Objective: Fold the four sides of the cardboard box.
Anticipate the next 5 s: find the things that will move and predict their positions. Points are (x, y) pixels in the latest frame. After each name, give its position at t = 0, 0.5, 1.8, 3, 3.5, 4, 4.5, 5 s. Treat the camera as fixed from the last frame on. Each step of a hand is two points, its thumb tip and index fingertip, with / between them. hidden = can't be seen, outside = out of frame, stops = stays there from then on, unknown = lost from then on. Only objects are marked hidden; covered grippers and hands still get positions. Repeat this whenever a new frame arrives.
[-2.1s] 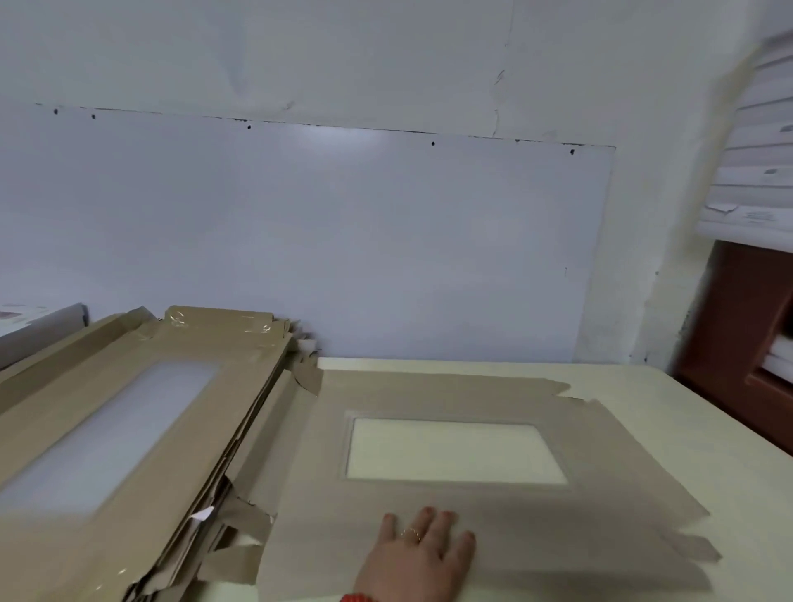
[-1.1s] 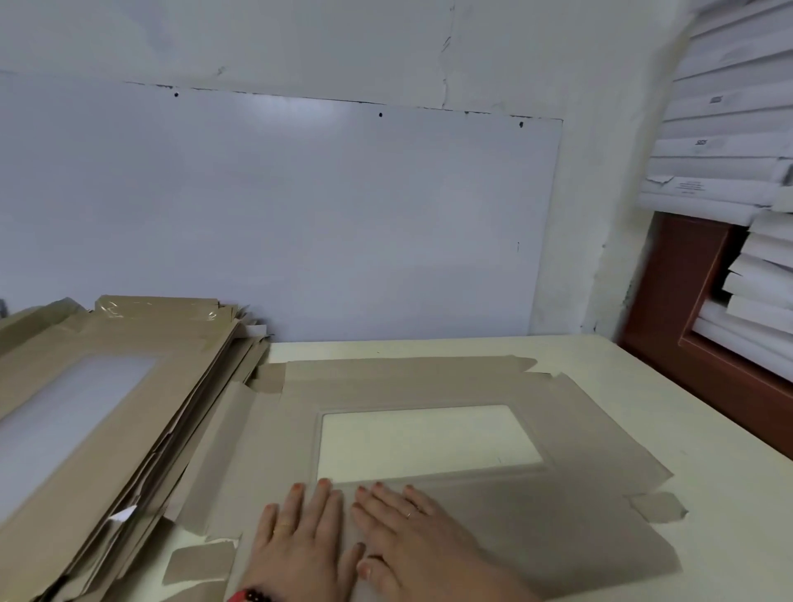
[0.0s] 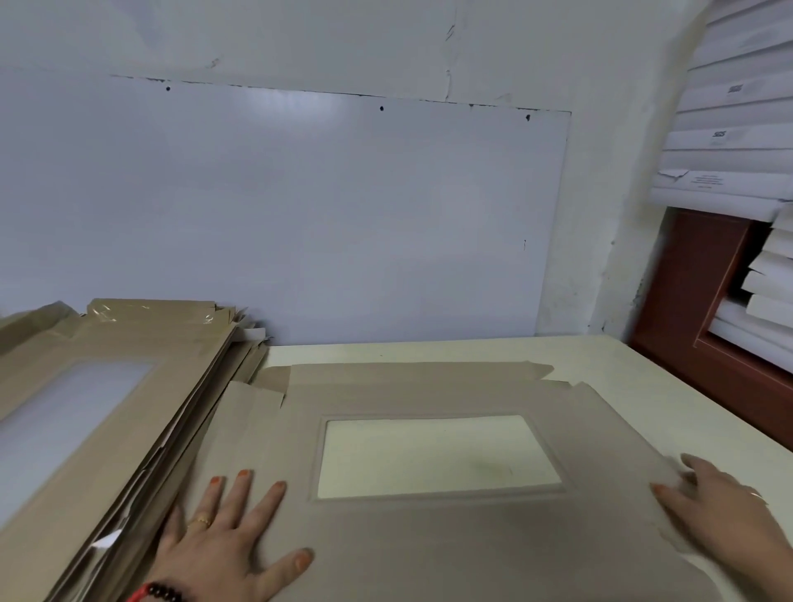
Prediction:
flat cardboard box with window: (434, 456) (439, 459) (434, 522) (448, 516) (437, 496) (425, 473) (411, 448) (413, 450)
left hand: (312, 548)/(288, 469) (363, 472)/(356, 444) (372, 474)/(354, 459) (267, 418)/(253, 395) unknown
right hand: (653, 482)/(678, 460) (379, 482)/(363, 437) (487, 479)/(461, 446) (641, 429)/(645, 431) unknown

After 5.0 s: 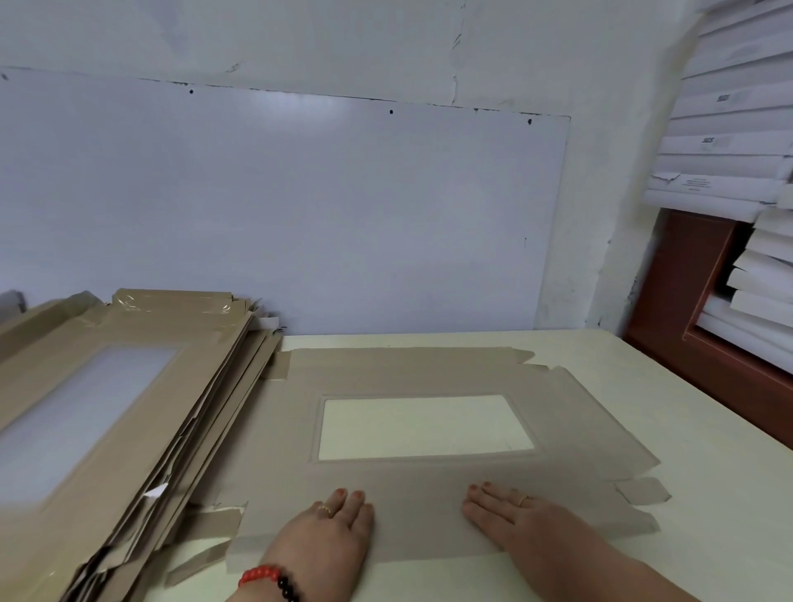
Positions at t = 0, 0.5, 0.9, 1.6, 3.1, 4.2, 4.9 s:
left hand: (352, 524)/(376, 486) (347, 465)/(348, 478) (351, 447)/(361, 445) (347, 469)/(345, 427) (340, 495)/(323, 452) (334, 555)/(356, 504) (352, 499)/(342, 497)
right hand: (510, 514)/(486, 549) (496, 461)/(482, 463) (455, 479)/(450, 433) (447, 476)/(448, 428) (563, 481)/(561, 440) (572, 597)/(527, 533) (473, 560)/(464, 501)

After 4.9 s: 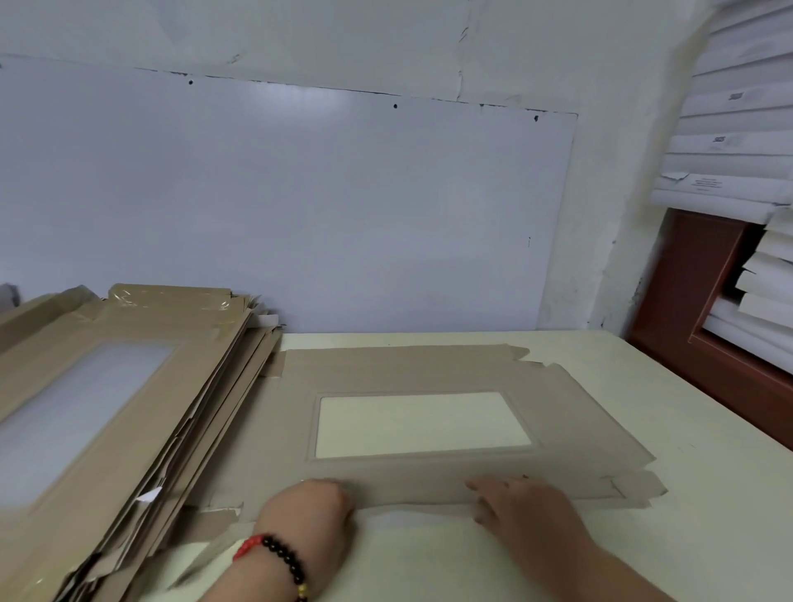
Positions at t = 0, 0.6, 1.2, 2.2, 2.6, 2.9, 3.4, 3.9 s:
left hand: (353, 504)/(342, 501) (294, 490)/(259, 510) (389, 478)/(375, 429) (321, 487)/(308, 439) (344, 524)/(331, 458) (339, 563)/(334, 530) (354, 541)/(365, 526) (350, 477)/(345, 476)
right hand: (476, 569)/(467, 507) (540, 476)/(551, 478) (392, 492)/(390, 438) (575, 463)/(568, 427) (563, 475)/(568, 425) (547, 544)/(525, 503) (491, 539)/(479, 523) (460, 465)/(448, 461)

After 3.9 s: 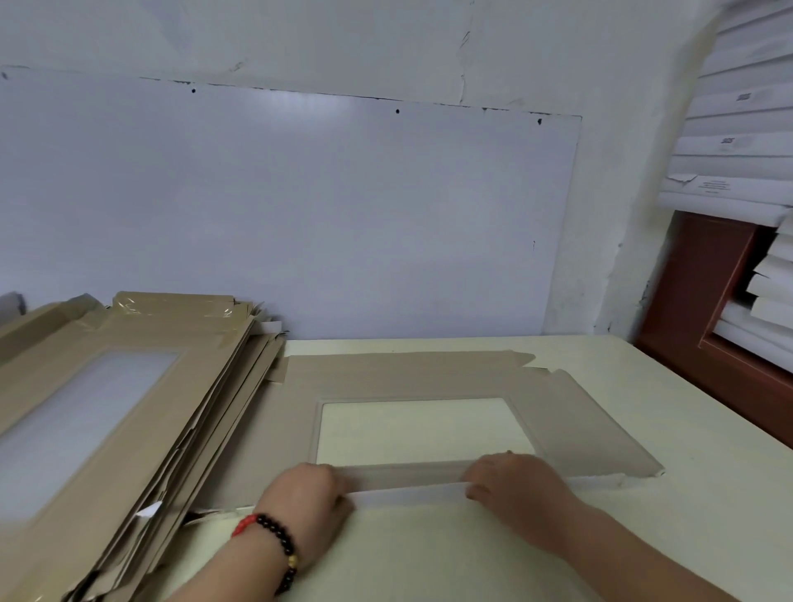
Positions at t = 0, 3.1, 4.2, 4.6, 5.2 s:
flat cardboard box with window: (420, 431) hidden (447, 433) (454, 442) (453, 436)

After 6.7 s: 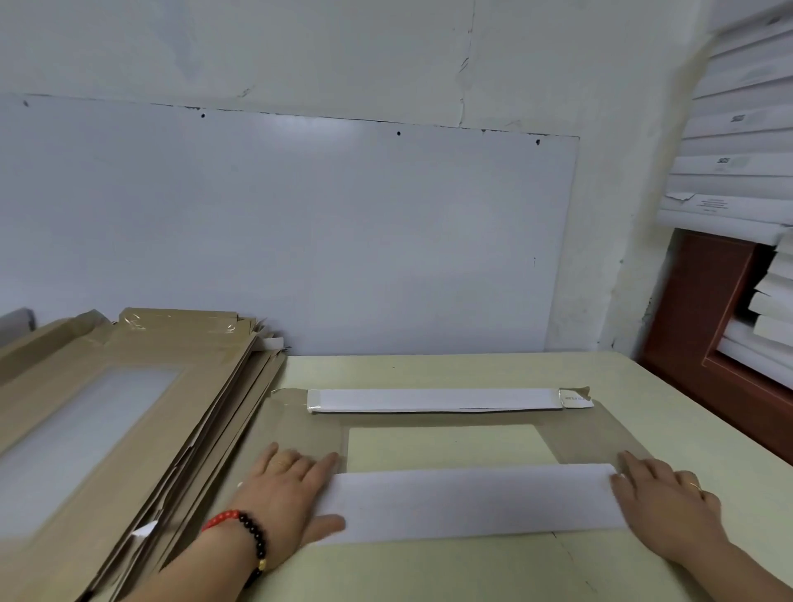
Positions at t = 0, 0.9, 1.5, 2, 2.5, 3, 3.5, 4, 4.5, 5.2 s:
left hand: (345, 508)/(336, 450) (335, 513)/(353, 489) (404, 544)/(411, 523) (370, 522)/(362, 514) (408, 507)/(400, 505) (400, 512)/(391, 484) (312, 491)/(311, 465) (278, 512)/(295, 492) (393, 562)/(409, 549) (432, 521)/(445, 470)
right hand: (620, 471)/(623, 449) (497, 504)/(496, 462) (483, 576)/(461, 562) (508, 543)/(495, 520) (418, 500)/(415, 505) (460, 513)/(455, 470) (579, 513)/(568, 468) (656, 540)/(636, 481) (509, 590)/(489, 548) (440, 533)/(443, 506)

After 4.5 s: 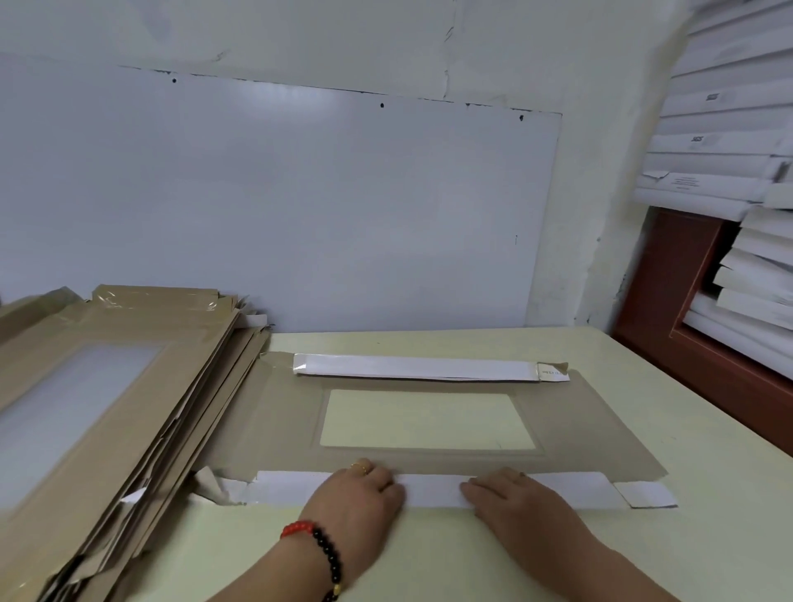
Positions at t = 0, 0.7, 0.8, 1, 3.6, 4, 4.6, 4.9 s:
flat cardboard box with window: (424, 420) (429, 435) (429, 435) (429, 435) (447, 422) (433, 413) stops
left hand: (380, 521)/(395, 509) (416, 483)/(429, 437) (417, 483)/(420, 437) (383, 478)/(381, 433) (454, 475)/(439, 479) (385, 480)/(379, 481) (364, 505)/(397, 506) (377, 539)/(368, 526)
right hand: (488, 542)/(470, 505) (424, 493)/(427, 470) (422, 483)/(421, 434) (454, 481)/(450, 432) unknown

